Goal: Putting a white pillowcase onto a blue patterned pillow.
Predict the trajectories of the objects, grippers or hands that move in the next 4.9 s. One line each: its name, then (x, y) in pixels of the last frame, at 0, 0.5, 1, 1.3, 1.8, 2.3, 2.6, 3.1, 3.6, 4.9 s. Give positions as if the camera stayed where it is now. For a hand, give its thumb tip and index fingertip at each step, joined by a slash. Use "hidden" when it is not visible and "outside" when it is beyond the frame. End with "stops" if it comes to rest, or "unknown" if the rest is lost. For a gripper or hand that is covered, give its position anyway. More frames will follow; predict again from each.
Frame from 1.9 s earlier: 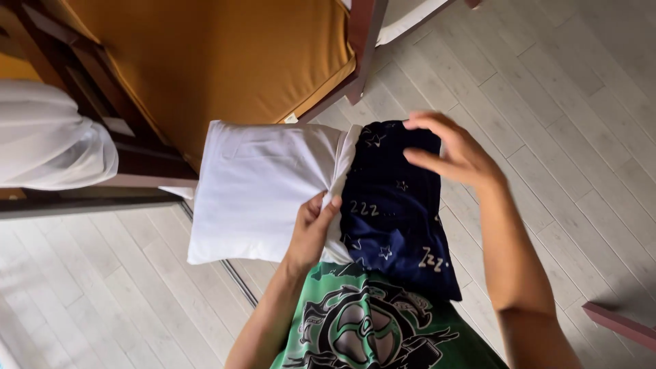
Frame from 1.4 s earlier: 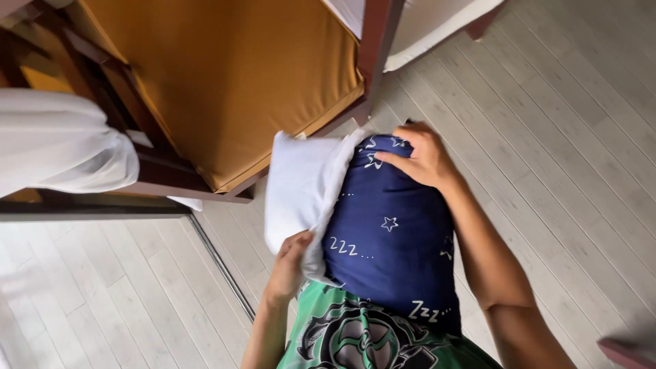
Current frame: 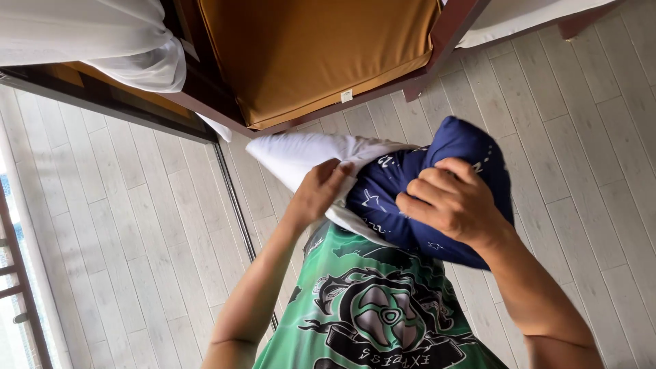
white pillowcase: (308, 159) (301, 186) (319, 169) (339, 154) (321, 174) (321, 160) (327, 140) (359, 93) (321, 155) (271, 194)
blue patterned pillow: (420, 200) (431, 202) (428, 230) (445, 213) (439, 207) (425, 226) (421, 210) (461, 183) (434, 202) (397, 205)
left hand: (349, 165)/(350, 178) (371, 192)/(371, 207) (380, 227)/(360, 217) (375, 218)/(377, 181) (371, 194)/(376, 179) (346, 175)/(358, 187) (342, 182)/(343, 180) (382, 170)/(379, 156) (378, 191)/(356, 168) (319, 208)/(310, 192)
right hand: (406, 188)/(403, 196) (410, 244)/(426, 190) (405, 217)/(415, 211) (383, 220)/(398, 223) (365, 229)/(371, 221) (418, 152)/(447, 144) (432, 120)/(429, 121) (424, 161)/(414, 164) (403, 205)/(397, 206) (346, 220)/(362, 209)

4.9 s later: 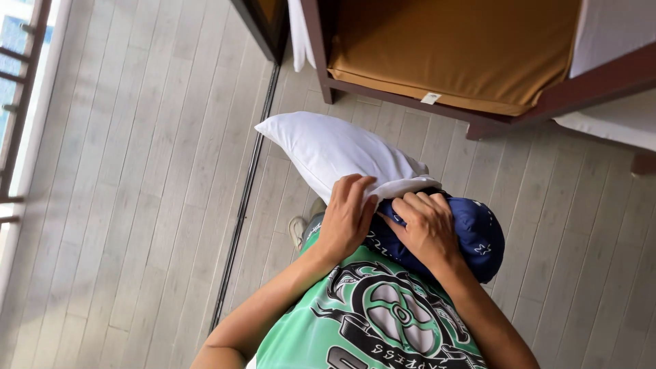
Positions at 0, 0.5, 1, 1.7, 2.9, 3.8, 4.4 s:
white pillowcase: (338, 156) (288, 205) (256, 221) (306, 196) (346, 169) (325, 148) (291, 170)
blue patterned pillow: (436, 234) (404, 222) (380, 223) (416, 225) (420, 240) (436, 214) (408, 205)
left hand: (374, 196)/(375, 177) (353, 202)/(347, 199) (329, 213)/(336, 227) (342, 245)/(343, 255) (345, 243)/(344, 232) (353, 212)/(358, 227) (337, 194)/(341, 198)
right hand: (378, 217)/(400, 217) (340, 244)/(356, 238) (360, 198)/(367, 193) (367, 150)/(389, 166) (444, 160)/(432, 162) (395, 176)/(396, 163) (345, 199)/(341, 177)

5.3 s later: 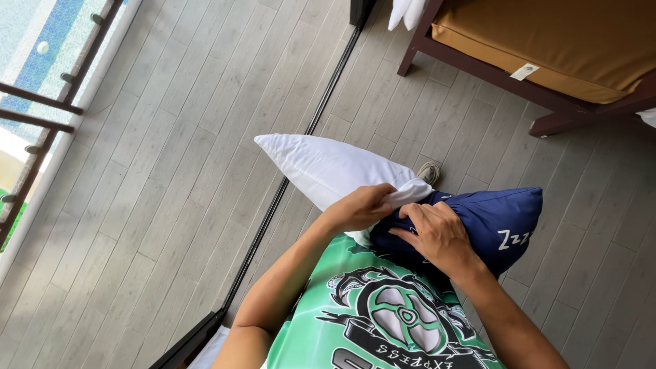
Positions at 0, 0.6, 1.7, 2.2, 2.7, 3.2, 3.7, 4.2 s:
white pillowcase: (338, 172) (374, 157) (386, 125) (369, 125) (367, 127) (392, 133) (417, 119) (429, 86)
blue patterned pillow: (451, 228) (487, 275) (467, 219) (463, 228) (461, 224) (458, 236) (464, 230) (474, 233)
left hand: (389, 207)/(394, 198) (408, 236)/(421, 222) (418, 185)/(415, 173) (445, 156)/(431, 165) (422, 155)/(430, 176) (371, 205)/(375, 209) (366, 200)/(368, 192) (390, 203)/(380, 204)
right hand: (394, 231)/(404, 216) (465, 178)/(463, 179) (470, 145)/(460, 110) (450, 154)/(458, 154) (443, 166)/(447, 144) (474, 160)/(473, 165) (506, 137)/(506, 146) (564, 137)/(560, 141)

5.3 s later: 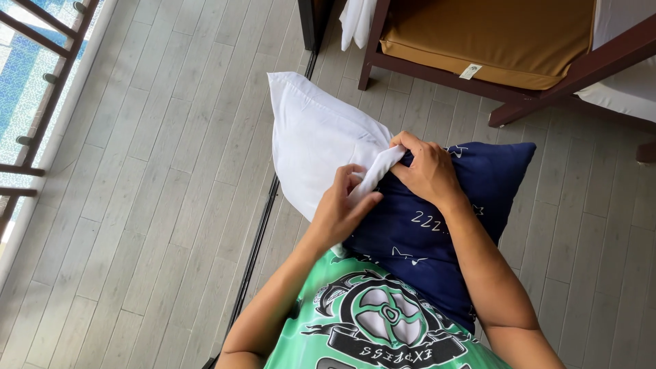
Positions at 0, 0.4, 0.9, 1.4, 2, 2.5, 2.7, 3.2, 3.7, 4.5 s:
white pillowcase: (323, 146) (321, 144) (336, 140) (323, 127) (298, 136) (322, 200) (331, 191) (361, 181) (417, 142) (432, 142)
blue patterned pillow: (430, 220) (422, 222) (421, 222) (424, 216) (434, 193) (439, 225) (449, 230) (439, 270) (457, 247) (494, 248)
left hand: (381, 195)/(362, 172) (348, 176)/(357, 187) (331, 220)/(328, 213) (369, 194)/(346, 169) (354, 176)/(344, 177) (366, 217)/(362, 210) (381, 213)/(379, 215) (405, 243)/(403, 241) (425, 189)/(411, 212) (447, 199)/(435, 179)
right hand: (392, 164)/(395, 152) (381, 163)/(387, 146) (398, 152)/(414, 147) (374, 166)/(392, 143) (395, 163)/(397, 165) (386, 252)/(381, 241) (405, 271)/(414, 253) (436, 205)/(427, 224) (483, 176)/(497, 204) (488, 194)/(502, 210)

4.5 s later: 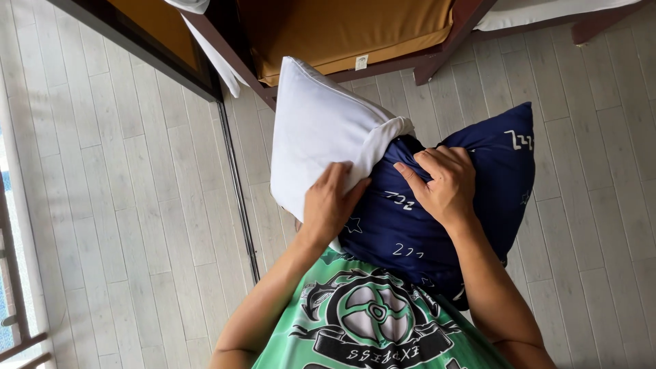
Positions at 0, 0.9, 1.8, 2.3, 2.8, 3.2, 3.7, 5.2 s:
white pillowcase: (328, 138) (334, 131) (324, 139) (316, 142) (354, 134) (360, 134) (381, 140) (369, 122)
blue patterned pillow: (425, 205) (433, 203) (435, 211) (433, 208) (431, 209) (433, 216) (435, 218) (457, 255)
left hand: (368, 181)/(349, 168) (362, 187)/(344, 162) (394, 164)/(381, 152) (380, 171)/(370, 151) (351, 204)/(344, 199) (356, 192)/(360, 185) (358, 218)/(352, 217) (390, 168)/(396, 182)
right hand: (396, 160)/(417, 167) (399, 153)/(420, 156) (397, 147)/(398, 136) (396, 138)/(380, 131) (431, 117)/(433, 127) (442, 134)/(442, 140) (458, 146)/(458, 151) (429, 159)/(433, 145)

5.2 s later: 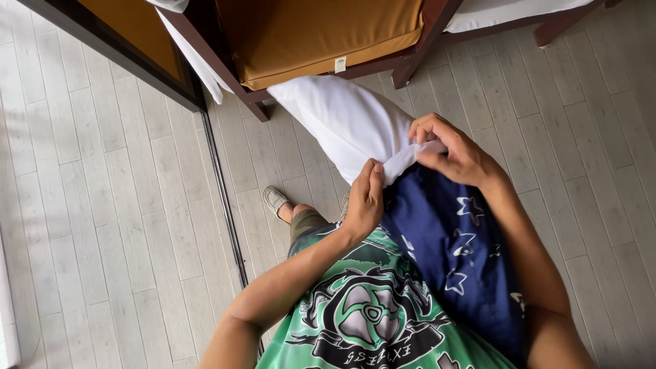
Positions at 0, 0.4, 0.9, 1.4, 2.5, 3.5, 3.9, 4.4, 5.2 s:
white pillowcase: (354, 125) (374, 66) (421, 35) (456, 68) (352, 136) (356, 136) (381, 136) (353, 112) (361, 107)
blue patterned pillow: (451, 246) (462, 248) (447, 237) (444, 252) (480, 252) (446, 257) (453, 257) (474, 248) (474, 244)
left hand: (378, 167)/(386, 182) (450, 142)/(433, 123) (422, 124)/(422, 134) (421, 180)/(421, 161) (450, 162)/(437, 152) (385, 176)/(390, 189) (399, 206)/(393, 195) (432, 166)/(431, 158) (400, 161)/(391, 191)
right hand: (414, 156)/(417, 142) (446, 127)/(442, 114) (515, 101)/(530, 94) (460, 187)/(455, 173) (441, 144)/(432, 138) (411, 175)/(407, 169) (416, 164)/(429, 183) (425, 161)/(425, 134) (436, 172)/(439, 123)

